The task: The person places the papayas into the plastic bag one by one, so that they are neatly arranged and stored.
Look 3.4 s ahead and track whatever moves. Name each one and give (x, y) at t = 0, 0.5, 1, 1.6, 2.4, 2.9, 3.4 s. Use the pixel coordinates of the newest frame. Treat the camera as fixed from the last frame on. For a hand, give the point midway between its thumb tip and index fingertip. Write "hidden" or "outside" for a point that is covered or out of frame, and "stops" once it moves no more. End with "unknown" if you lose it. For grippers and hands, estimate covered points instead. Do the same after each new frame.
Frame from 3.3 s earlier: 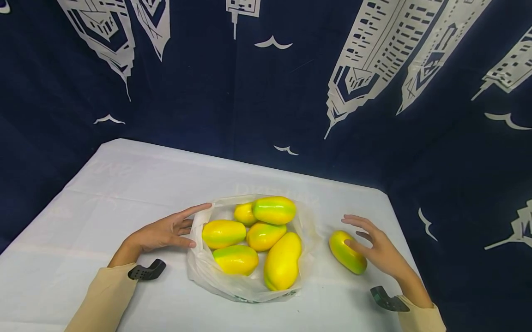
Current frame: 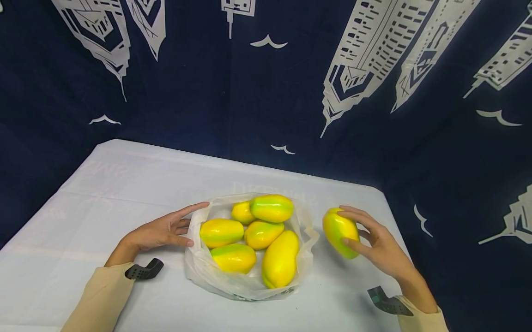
yellow-green papaya: (342, 233) (333, 229) (309, 223) (271, 229) (241, 231) stops
right hand: (345, 225) (339, 221) (313, 220) (272, 227) (238, 233) (239, 232) (254, 228)

